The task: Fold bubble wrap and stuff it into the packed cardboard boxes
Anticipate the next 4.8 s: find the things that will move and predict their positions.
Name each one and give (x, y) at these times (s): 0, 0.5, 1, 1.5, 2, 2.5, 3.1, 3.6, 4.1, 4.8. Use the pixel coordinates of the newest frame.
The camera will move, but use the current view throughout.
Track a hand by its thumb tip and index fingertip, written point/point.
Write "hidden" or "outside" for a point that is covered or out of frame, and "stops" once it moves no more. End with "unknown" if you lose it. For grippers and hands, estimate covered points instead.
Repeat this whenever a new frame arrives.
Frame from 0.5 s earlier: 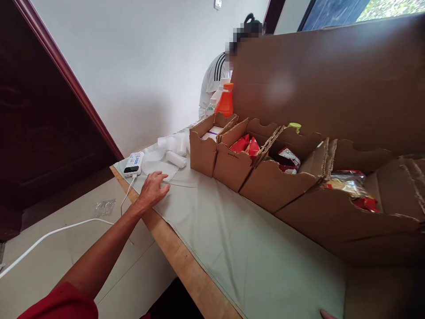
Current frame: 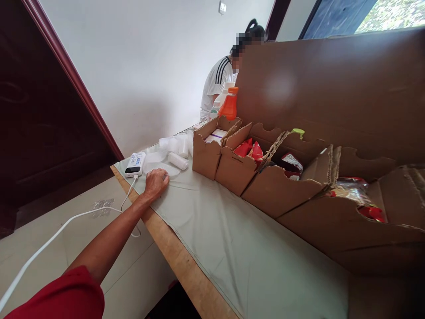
bubble wrap strip: (158, 166) (201, 226) (239, 293) (239, 304) outside (280, 298) (276, 293) (277, 294) (268, 282) (270, 287)
left hand: (171, 175)/(168, 174) (222, 266)/(230, 265) (206, 246)/(209, 232) (184, 214)/(184, 214) (256, 232)/(269, 217) (241, 308)/(249, 274) (240, 290)/(253, 267) outside/(265, 313) (244, 294)/(253, 282) (243, 290)/(253, 278)

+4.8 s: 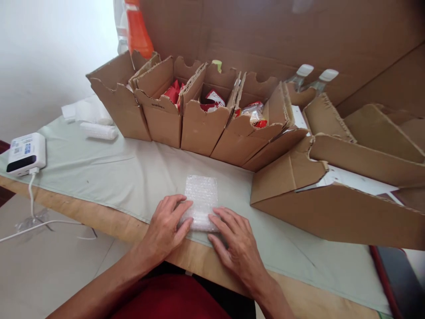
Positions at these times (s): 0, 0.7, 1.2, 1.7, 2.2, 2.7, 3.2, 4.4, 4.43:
cardboard box packed with a white carton: (339, 193) (339, 193) (339, 193) (339, 193) (339, 193) (339, 193) (339, 193) (252, 197) (254, 190)
bubble wrap strip: (201, 205) (206, 202) (216, 231) outside (351, 172) (320, 161) hidden (215, 176) (215, 168)
left hand: (188, 217)/(194, 205) (187, 214)/(182, 194) (210, 231)/(198, 198) (255, 193)/(251, 175) (245, 207)/(253, 192) (242, 211)/(255, 200) (242, 210)/(254, 203) (220, 214)/(209, 190) (222, 210)/(209, 185)
right hand: (216, 230)/(210, 219) (218, 215)/(212, 204) (232, 250)/(231, 222) outside (364, 163)/(356, 173) (319, 159)/(320, 167) (314, 166)/(305, 168) (319, 251)/(324, 230) (320, 244)/(324, 223)

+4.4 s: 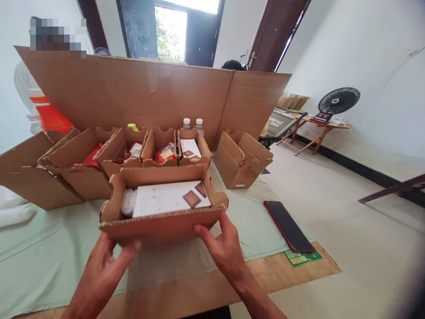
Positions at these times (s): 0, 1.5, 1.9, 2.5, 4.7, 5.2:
cardboard box packed with a white carton: (165, 206) (226, 198) (235, 195) (228, 178) (219, 153) (219, 153)
cardboard box packed with a white carton: (193, 150) (193, 150) (193, 150) (193, 150) (195, 212) (197, 194)
bubble wrap strip: (129, 202) (214, 213) (228, 211) (222, 184) hidden hidden
left hand: (143, 233)/(137, 217) (236, 301)/(223, 236) (237, 298)/(244, 249) (232, 245)/(237, 218) (168, 277)/(169, 248) (166, 221)/(147, 186)

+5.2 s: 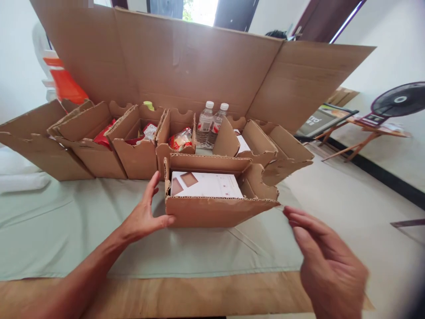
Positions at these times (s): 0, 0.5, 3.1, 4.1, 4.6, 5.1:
cardboard box packed with a white carton: (214, 191) (218, 204) (234, 183) stops
bubble wrap strip: (23, 183) (23, 183) (23, 183) (100, 218) (120, 232) (129, 267)
left hand: (176, 217)/(159, 173) (179, 225)/(171, 176) (75, 231)/(85, 217) (59, 241)/(91, 214) (88, 247)/(95, 243) outside/(99, 270)
right hand: (293, 226)/(288, 217) (186, 183)/(172, 191) unknown

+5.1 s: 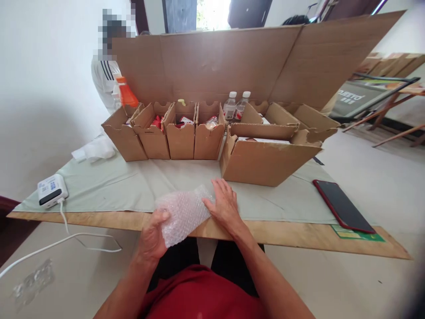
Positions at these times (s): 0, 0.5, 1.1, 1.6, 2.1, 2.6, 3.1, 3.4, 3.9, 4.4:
bubble wrap strip: (185, 214) (194, 208) (208, 200) (206, 201) (204, 212) (203, 209) (200, 216) (200, 213) (205, 220) (202, 214)
left hand: (170, 212)/(176, 199) (163, 206)/(159, 205) (188, 183)/(188, 169) (195, 223)/(207, 208) (190, 220)/(196, 211) (189, 215)/(190, 199) (187, 219)/(191, 208) (188, 214)/(191, 202) (191, 213)/(195, 202) (185, 223)/(185, 212)
right hand: (205, 198)/(207, 183) (225, 204)/(227, 196) (222, 224)/(230, 202) (228, 217)/(220, 210) (212, 231)/(209, 213) (215, 226)/(211, 213) (216, 221)/(211, 213) (212, 226)/(205, 214) (217, 220)/(212, 207) (210, 214)/(204, 208)

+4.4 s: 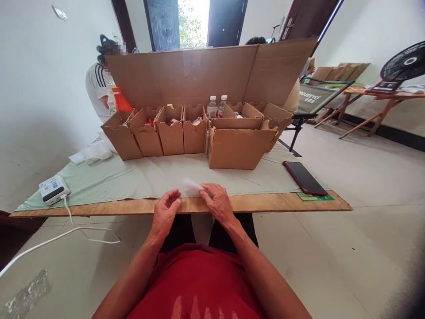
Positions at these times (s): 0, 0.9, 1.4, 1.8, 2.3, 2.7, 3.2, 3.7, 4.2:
bubble wrap strip: (193, 187) (191, 206) (193, 213) (194, 225) (198, 221) (202, 220) (210, 203) (263, 123) (225, 129)
left hand: (180, 198)/(180, 192) (190, 208)/(193, 199) (190, 208)/(192, 205) (193, 215)/(196, 215) (193, 210)/(196, 215) (201, 220)/(203, 211) (207, 201)/(211, 193) (222, 140)/(224, 127) (218, 142)/(220, 132)
right hand: (200, 192)/(196, 188) (197, 213)/(193, 213) (199, 215)/(195, 206) (203, 218)/(202, 217) (204, 212)/(203, 212) (209, 214)/(208, 198) (216, 198)/(212, 198) (271, 114)/(269, 115) (228, 122)/(227, 122)

